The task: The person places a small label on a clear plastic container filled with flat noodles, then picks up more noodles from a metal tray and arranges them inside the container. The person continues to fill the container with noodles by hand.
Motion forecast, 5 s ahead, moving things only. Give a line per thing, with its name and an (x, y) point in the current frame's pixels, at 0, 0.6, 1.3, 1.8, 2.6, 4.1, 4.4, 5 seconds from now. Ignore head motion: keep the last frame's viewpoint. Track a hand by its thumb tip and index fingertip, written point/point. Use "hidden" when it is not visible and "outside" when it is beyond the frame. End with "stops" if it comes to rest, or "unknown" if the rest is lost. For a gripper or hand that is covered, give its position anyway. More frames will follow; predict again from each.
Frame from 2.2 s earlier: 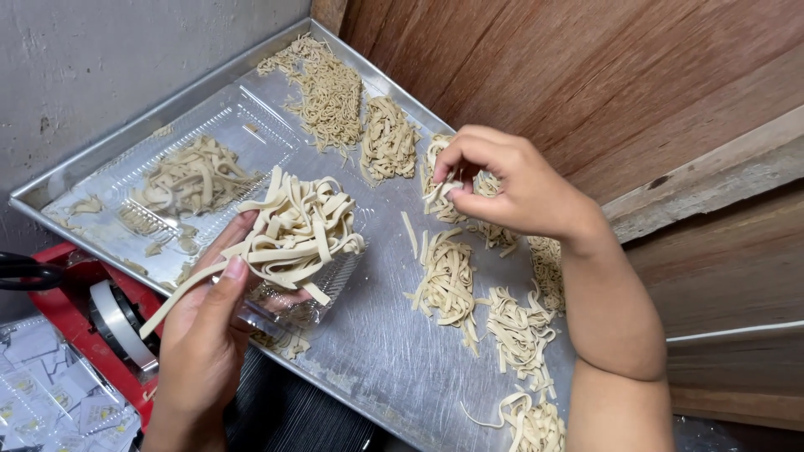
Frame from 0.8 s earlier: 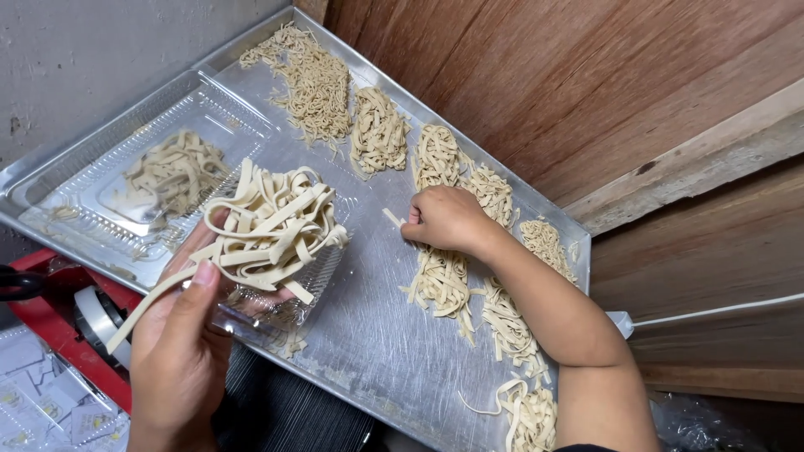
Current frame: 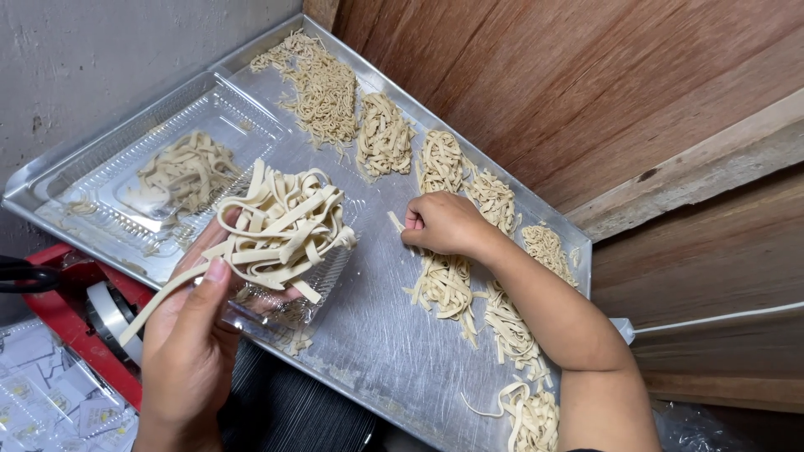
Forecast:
clear clamshell container of flat noodles: (249, 226) (238, 236) (224, 249) outside outside outside outside outside
short flat noodle strand: (400, 226) (425, 215) hidden hidden hidden hidden hidden hidden
left hand: (220, 264)/(250, 225) (223, 270)/(233, 216) (213, 274)/(263, 253) outside/(158, 402) outside outside outside outside
right hand: (407, 236)/(415, 237) (424, 210)/(430, 204) (371, 162)/(373, 120) outside/(532, 341) outside outside outside outside

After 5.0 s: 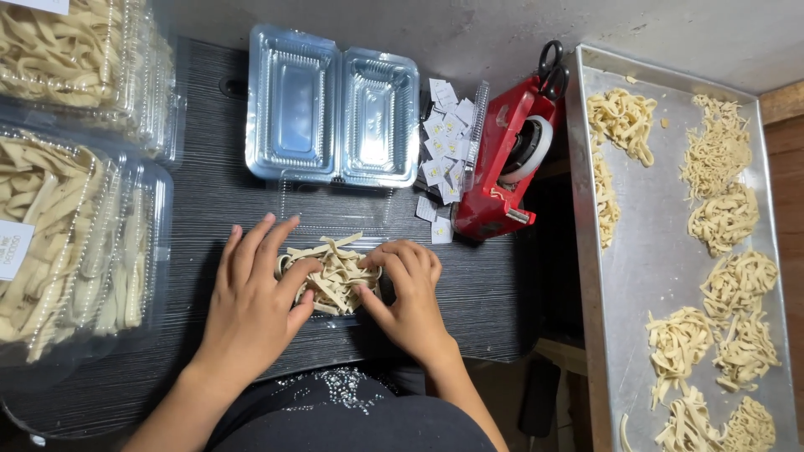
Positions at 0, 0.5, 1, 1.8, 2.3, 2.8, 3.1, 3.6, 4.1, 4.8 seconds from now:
clear clamshell container of flat noodles: (334, 267) (343, 262) (345, 264) (368, 247) stops
bunch of long flat noodle strands: hidden hidden hidden (361, 248) (367, 250) (371, 251) (380, 249) (385, 254) (383, 246) (376, 240)
left hand: (310, 288)/(312, 274) (312, 281)/(314, 261) (317, 277)/(311, 273) (350, 256)/(354, 245) (356, 263)/(357, 248) (357, 263)/(361, 246) (357, 262)/(360, 253) (348, 275)/(357, 261) (353, 274)/(350, 263) (358, 265)/(361, 248)
right hand: (356, 287)/(365, 268) (396, 268)/(402, 262) (380, 282)/(384, 271) (375, 247)/(377, 232) (385, 245)/(388, 243) (388, 250)/(395, 247) (404, 242)/(404, 233) (413, 242)/(406, 239) (413, 236)/(404, 231) (396, 235)/(397, 230)

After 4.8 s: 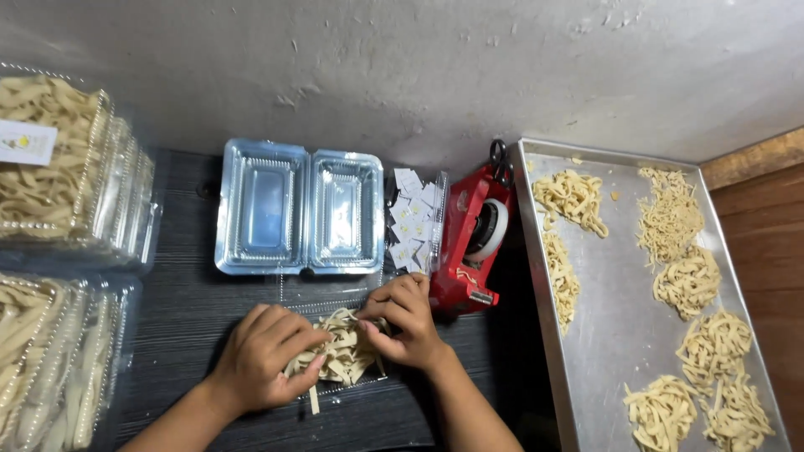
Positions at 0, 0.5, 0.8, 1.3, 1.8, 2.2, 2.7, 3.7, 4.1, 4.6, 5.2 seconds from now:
bunch of long flat noodle strands: (343, 329) (339, 344) (328, 354) (346, 339) (424, 339) (421, 325) (385, 357) (459, 351) (435, 346) (404, 337) (442, 349)
left hand: (324, 356)/(327, 337) (313, 350)/(318, 338) (293, 351)/(308, 348) (292, 356)/(306, 346) (333, 353)/(329, 342) (351, 342)/(353, 335) (386, 328)/(398, 318) (331, 347)/(334, 340) (370, 360)/(369, 349) (367, 354)/(360, 334) (372, 350)/(366, 349)
right hand: (361, 323)/(363, 318) (363, 352)/(362, 334) (365, 364)/(364, 327) (398, 357)/(394, 359) (451, 357)/(435, 351) (426, 356)/(420, 329) (387, 394)/(385, 360) (491, 408)/(527, 327) (440, 393)/(468, 313) (396, 362)/(423, 294) (447, 376)/(484, 307)

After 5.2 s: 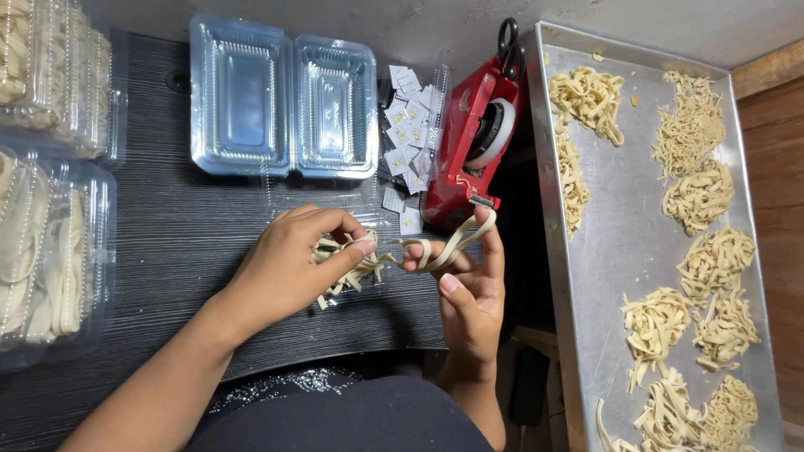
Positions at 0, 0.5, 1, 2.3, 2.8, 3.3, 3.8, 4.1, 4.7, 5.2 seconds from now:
bunch of long flat noodle strands: (440, 251) (416, 244) (457, 244) (400, 251) (393, 245) (425, 266) (428, 227) (405, 265) (497, 273) (454, 269)
left hand: (366, 249)/(361, 249) (383, 286)/(378, 268) (350, 266)/(346, 249) (404, 257)/(392, 246) (401, 254)/(388, 252) (411, 296)/(425, 267) (410, 285)/(439, 245) (405, 300)/(412, 233) (350, 267)/(340, 255) (373, 256)/(370, 250)
right hand: (444, 277)/(485, 209) (437, 280)/(451, 201) (513, 285)/(505, 205) (405, 263)/(412, 263) (401, 270)/(412, 260) (447, 268)/(414, 253) (475, 294)/(428, 279) (500, 298)/(445, 281) (607, 337)/(539, 302) (546, 314)/(488, 297)

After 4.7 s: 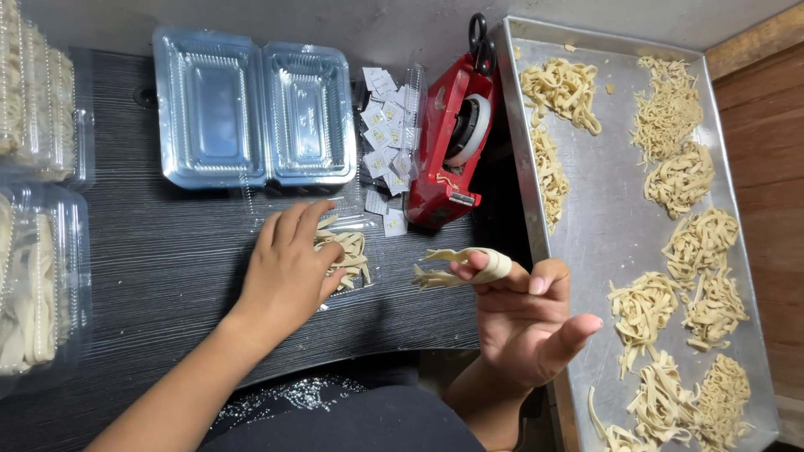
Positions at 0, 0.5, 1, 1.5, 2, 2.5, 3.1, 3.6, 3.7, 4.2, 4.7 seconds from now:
bunch of long flat noodle strands: (484, 267) (440, 266) (372, 247) (418, 239) (468, 257) (428, 265) (378, 256) (368, 251) (380, 246) (416, 270) (407, 244)
left hand: (340, 270)/(329, 259) (359, 258)/(356, 252) (361, 301)/(375, 299) (356, 311)/(361, 276) (323, 260)/(310, 244) (343, 256)/(340, 252) (372, 282)/(384, 257) (359, 322)/(374, 311) (351, 333)/(369, 312) (359, 262)/(383, 219) (397, 278)/(393, 264)
right hand: (594, 324)/(527, 294) (532, 305)/(475, 292) (444, 270)/(405, 218) (525, 295)/(471, 230) (580, 323)/(529, 251) (523, 302)/(467, 252) (447, 292)/(400, 232) (462, 279)/(412, 208) (483, 279)/(429, 205) (546, 279)/(461, 220) (558, 282)/(464, 216)

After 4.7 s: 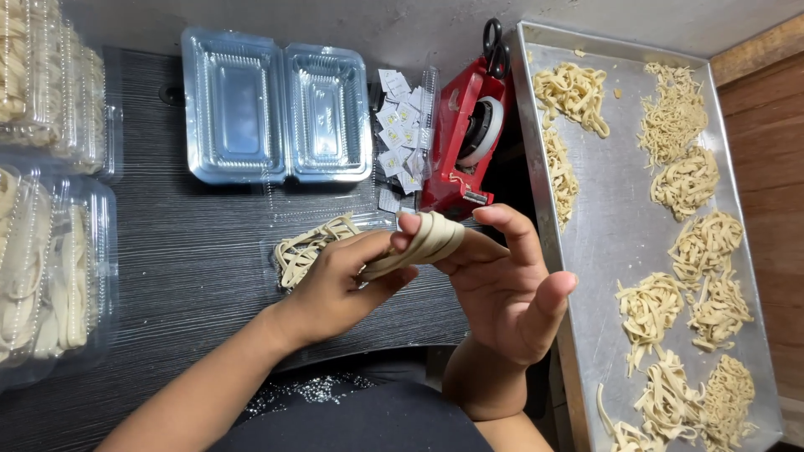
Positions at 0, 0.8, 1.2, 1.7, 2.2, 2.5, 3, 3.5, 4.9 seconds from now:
bunch of long flat noodle strands: (425, 242) (457, 252) (481, 237) (496, 236) (453, 261) (430, 264) (370, 263) (382, 247) (494, 278)
left hand: (412, 276)/(409, 262) (414, 280)/(426, 250) (386, 277)/(398, 262) (333, 256)/(332, 238) (327, 255)/(319, 254) (353, 256)/(350, 250) (380, 288)/(382, 264) (352, 352)/(357, 300) (320, 264)/(312, 255)
right hand: (573, 278)/(482, 215) (617, 260)/(512, 205) (643, 252)/(541, 194) (640, 250)/(548, 205) (563, 265)/(481, 234) (523, 263)/(446, 241) (432, 269)/(382, 233) (474, 248)/(412, 210) (625, 332)/(553, 267)

